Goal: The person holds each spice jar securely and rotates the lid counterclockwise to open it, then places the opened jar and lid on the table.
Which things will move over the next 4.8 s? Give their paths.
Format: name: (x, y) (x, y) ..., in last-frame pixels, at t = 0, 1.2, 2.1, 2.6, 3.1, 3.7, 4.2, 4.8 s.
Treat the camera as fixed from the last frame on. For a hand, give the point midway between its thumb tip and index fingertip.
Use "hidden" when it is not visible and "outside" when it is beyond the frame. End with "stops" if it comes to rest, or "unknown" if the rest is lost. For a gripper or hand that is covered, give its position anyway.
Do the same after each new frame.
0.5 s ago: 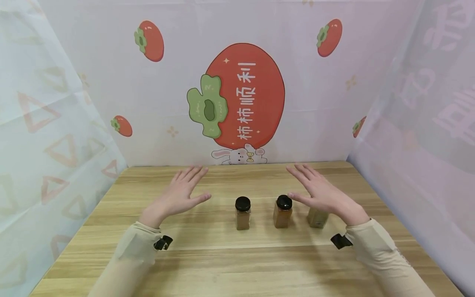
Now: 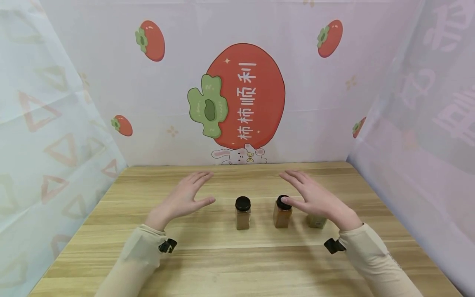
left hand: (213, 187) (219, 195) (225, 200) (226, 203) (228, 205) (232, 208) (235, 212) (237, 213)
right hand: (282, 188) (263, 197) (252, 201) (247, 201) (244, 200) (243, 201) stops

